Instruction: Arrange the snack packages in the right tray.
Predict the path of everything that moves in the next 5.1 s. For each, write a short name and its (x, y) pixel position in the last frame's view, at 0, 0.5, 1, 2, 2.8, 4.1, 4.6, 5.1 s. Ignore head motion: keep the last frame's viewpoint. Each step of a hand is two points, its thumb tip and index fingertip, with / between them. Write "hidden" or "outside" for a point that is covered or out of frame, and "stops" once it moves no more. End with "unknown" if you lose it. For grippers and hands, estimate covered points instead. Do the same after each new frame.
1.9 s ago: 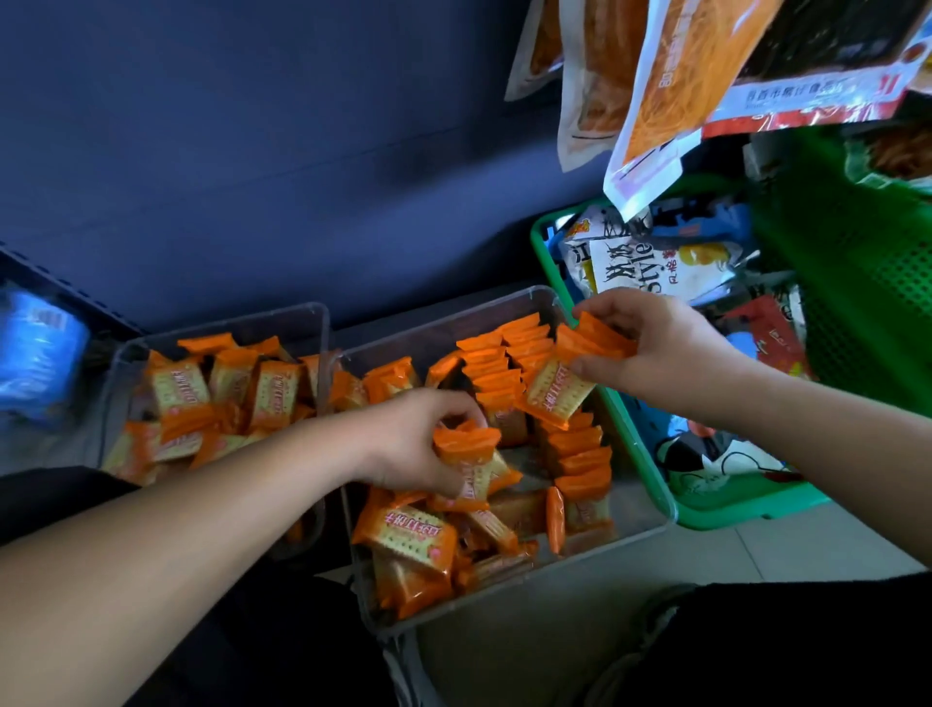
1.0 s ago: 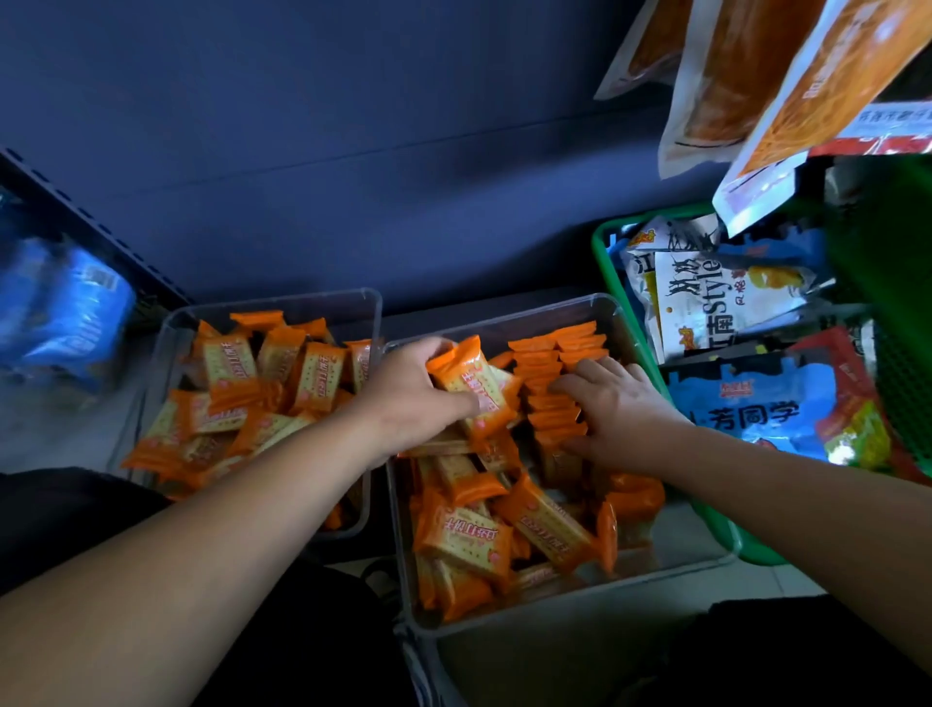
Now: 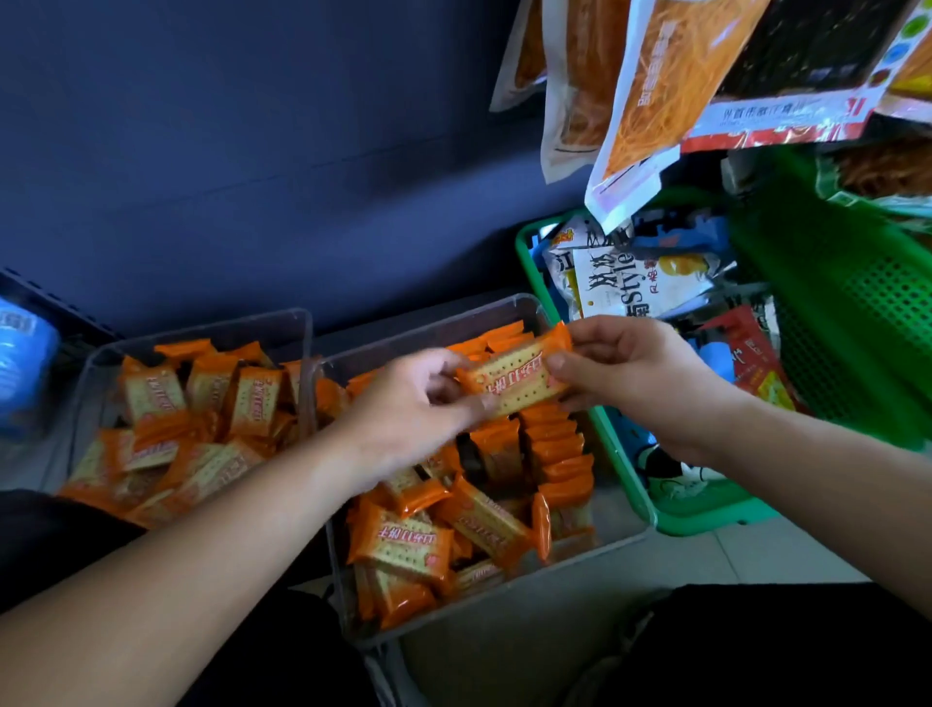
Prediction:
orange cracker packet: (517, 376) (519, 437) (506, 456) (503, 475) hidden hidden hidden hidden
orange cracker packet: (403, 544) (403, 544) (440, 432) (523, 372) (508, 376) stops
orange cracker packet: (488, 522) (473, 472) (488, 505) (492, 515) (497, 451) (608, 441) (540, 394) (534, 365)
orange cracker packet: hidden hidden hidden hidden (491, 531) (499, 462) (419, 396) (448, 347)
left hand: (494, 399)/(484, 377) (445, 482)/(463, 456) (423, 435)/(422, 414) (478, 526)/(466, 484) (490, 492)/(481, 428) (489, 454)/(485, 431) (406, 389)/(396, 375) (422, 368)/(426, 351)
right hand: (553, 365)/(546, 354) (517, 424)/(511, 394) (505, 449)/(486, 413) (537, 371)/(558, 336) (521, 438)/(529, 421) (624, 415)/(623, 406) (553, 393)/(556, 373) (547, 384)/(533, 361)

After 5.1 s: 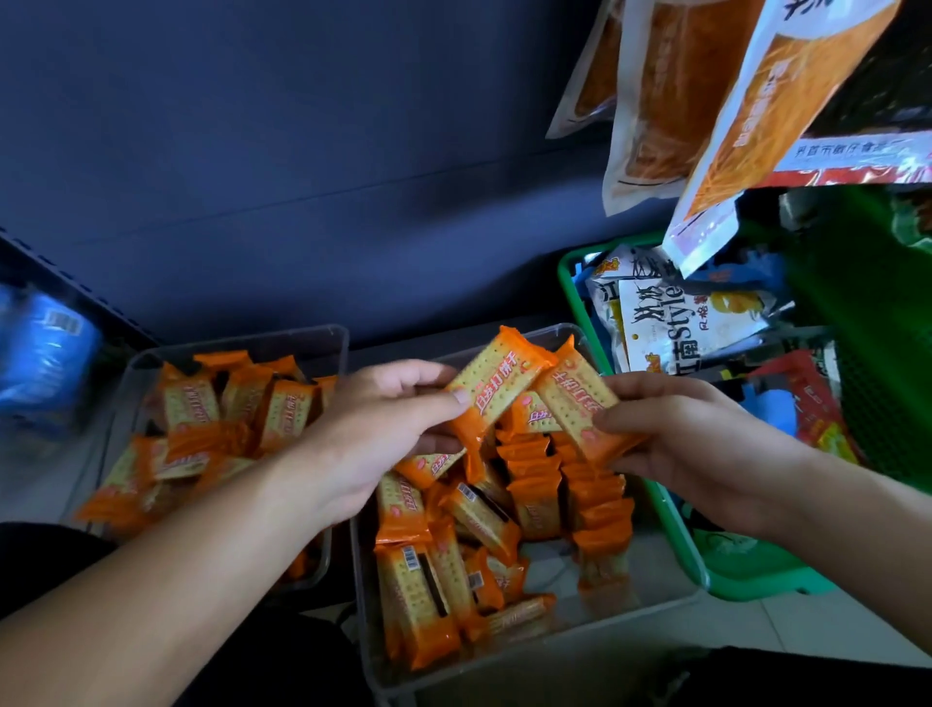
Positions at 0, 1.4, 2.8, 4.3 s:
orange cracker packet: (582, 405) (574, 498) (542, 538) hidden
orange cracker packet: (495, 382) (567, 522) (544, 559) hidden
orange cracker packet: hidden hidden (456, 494) (565, 513)
left hand: (466, 401)/(470, 383) (554, 472)/(539, 441) (458, 504)/(452, 469) (548, 517)/(545, 511)
right hand: (596, 426)/(581, 400) (568, 499)/(564, 466) (547, 522)/(543, 460) (574, 498)/(568, 472)

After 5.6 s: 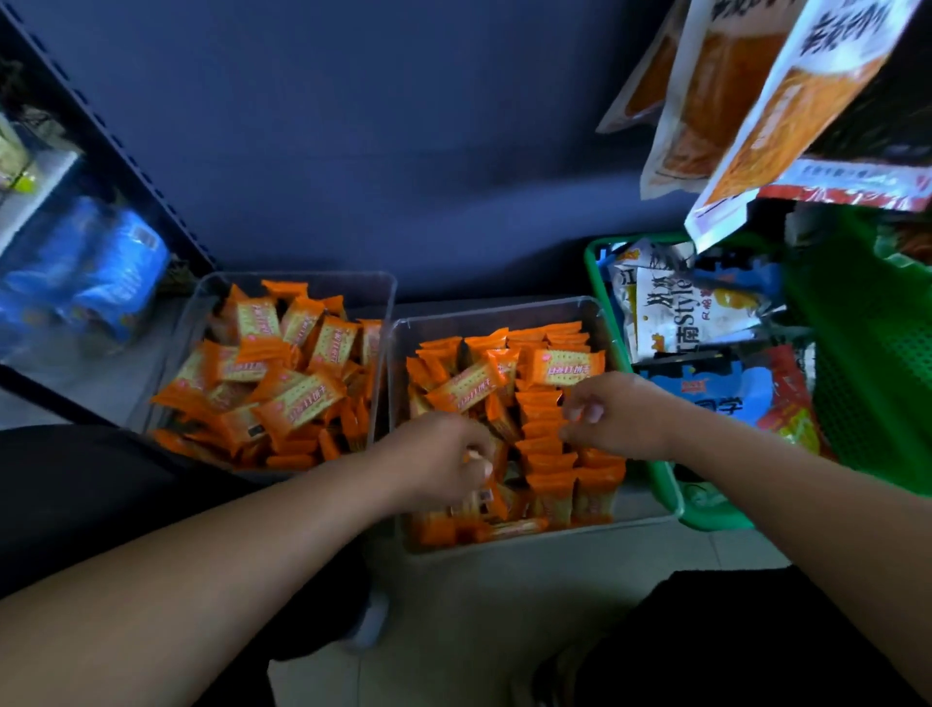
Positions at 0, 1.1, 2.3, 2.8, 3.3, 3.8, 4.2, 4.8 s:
orange cracker packet: (564, 367) (552, 344) (551, 332) (551, 332) (551, 332) hidden hidden hidden
orange cracker packet: hidden hidden (576, 367) (563, 390) stops
bunch of orange cracker packets: hidden hidden hidden (479, 354) (494, 313) (569, 314) (567, 306) (559, 313)
left hand: (494, 460)/(495, 461) (494, 416)/(511, 343) (515, 379)/(462, 379) (483, 384)/(481, 346) (509, 324)/(499, 327) (490, 383)/(469, 388) (520, 385)/(486, 377) (493, 413)/(483, 375)
right hand: (556, 432)/(565, 423) (538, 350)/(543, 320) (582, 374)/(580, 355) (553, 367)/(556, 359) (513, 365)/(520, 301) (564, 351)/(574, 324) (564, 342)/(576, 311) (554, 342)/(559, 305)

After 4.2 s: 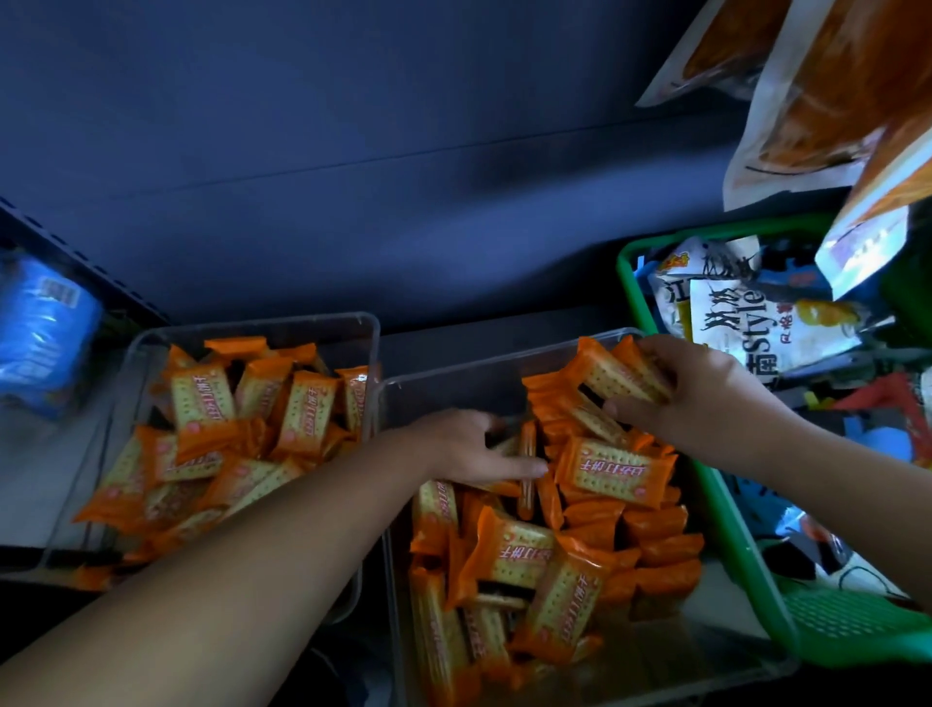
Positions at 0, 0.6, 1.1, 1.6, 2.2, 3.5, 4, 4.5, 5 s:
bunch of orange cracker packets: (619, 373) (607, 385) (587, 443) (585, 446) (588, 443) (592, 471) stops
small stack of orange cracker packets: hidden hidden hidden (507, 434) (498, 421) (560, 394) (606, 394) (606, 405) (606, 405)
orange cracker packet: hidden hidden hidden (507, 544) (507, 544) (507, 544) (507, 544) (507, 544) (519, 518)
left hand: (551, 461)/(503, 428) (518, 503)/(499, 430) (501, 524)/(499, 456) (511, 445)/(488, 397) (501, 421)/(498, 409) (546, 418)/(533, 415) (498, 427)/(497, 420) (525, 488)/(489, 414) (521, 511)/(487, 423)
right hand: (609, 404)/(621, 357) (595, 405)/(597, 349) (579, 455)/(568, 409) (573, 446)/(565, 407) (601, 434)/(600, 370) (580, 384)/(572, 375) (588, 394)/(602, 363) (595, 404)/(613, 383) (593, 403)/(611, 383)

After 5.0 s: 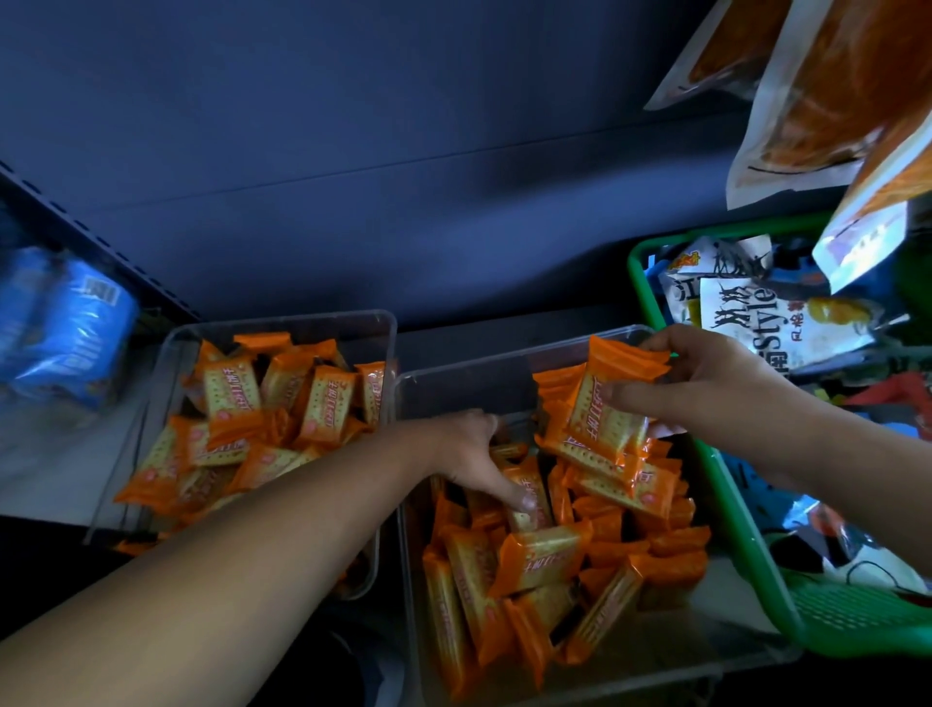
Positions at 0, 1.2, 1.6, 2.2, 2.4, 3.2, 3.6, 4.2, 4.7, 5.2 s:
small stack of orange cracker packets: (612, 396) (590, 405) (581, 417) (589, 399) (598, 399) (505, 383) (512, 412) (515, 416) stops
orange cracker packet: (526, 497) (469, 522) (518, 629) (557, 517) (557, 517) hidden hidden hidden hidden hidden
orange cracker packet: hidden hidden (483, 469) (517, 448) (522, 454) (410, 422) (414, 419) (535, 417) (624, 370) (612, 380)
orange cracker packet: hidden hidden hidden hidden hidden hidden hidden hidden (525, 477) (494, 415)
left hand: (530, 500)/(499, 418) (487, 497)/(463, 461) (528, 535)/(464, 548) (507, 461)/(499, 419) (519, 465)/(504, 432) (428, 414)/(414, 395) (435, 410)/(419, 391) (532, 384)/(533, 378) (523, 483)/(525, 457) (457, 379)/(470, 383)
right hand: (599, 394)/(617, 375) (575, 397)/(585, 365) (573, 412)/(582, 384) (580, 395)/(590, 372) (587, 398)/(597, 373) (501, 390)/(502, 356) (515, 415)/(524, 370) (543, 398)/(549, 401) (631, 349)/(659, 332) (586, 358)/(590, 325)

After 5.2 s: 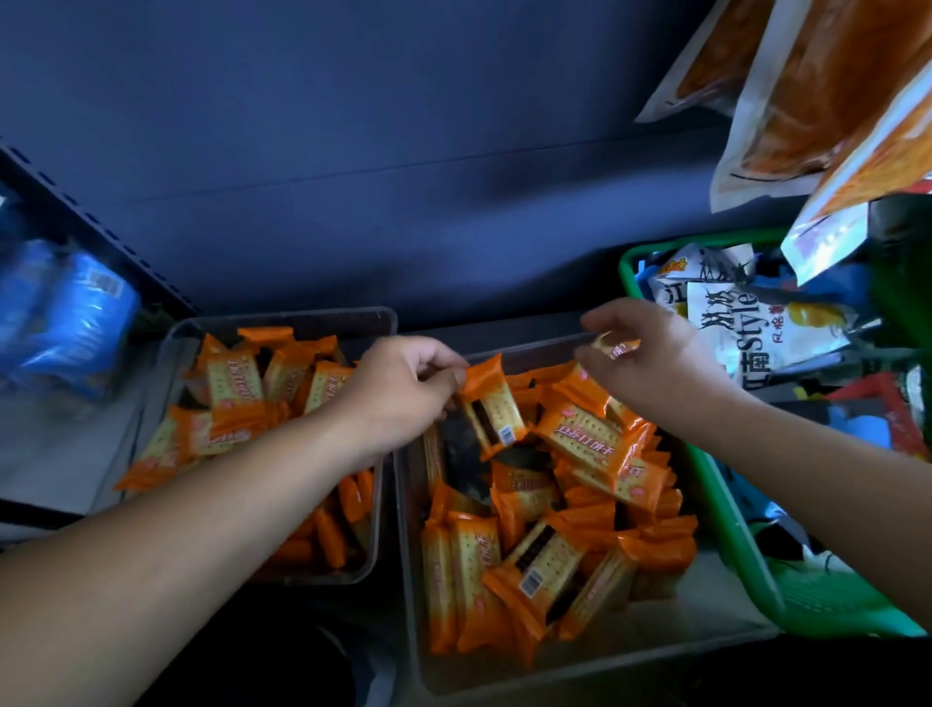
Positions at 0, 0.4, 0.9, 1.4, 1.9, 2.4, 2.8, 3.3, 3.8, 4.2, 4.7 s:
orange cracker packet: (604, 372) (615, 342) stops
orange cracker packet: (492, 405) (562, 408) (577, 407) (620, 401) (604, 399) (572, 402) (548, 395) (575, 400) (518, 417) (517, 431) (505, 421)
orange cracker packet: hidden hidden hidden (521, 482) (522, 489) (478, 487) (455, 426) (470, 420) (446, 414) (428, 402) (433, 388)
left hand: (457, 371)/(469, 375) (514, 346)/(524, 338) (530, 359)/(539, 359) (541, 513)/(511, 455) (532, 506)/(506, 453) (480, 488)/(469, 441) (458, 434)/(439, 384) (462, 427)/(448, 382) (442, 411)/(416, 402) (432, 395)/(415, 386) (429, 381)/(417, 372)
right hand: (581, 351)/(584, 321) (562, 374)/(550, 388) (566, 405)/(557, 378) (604, 380)/(610, 372) (598, 381)/(600, 363) (571, 387)/(575, 366) (552, 375)/(554, 360) (581, 380)/(581, 366) (518, 403)/(516, 390) (532, 427)/(498, 399) (512, 410)/(512, 371)

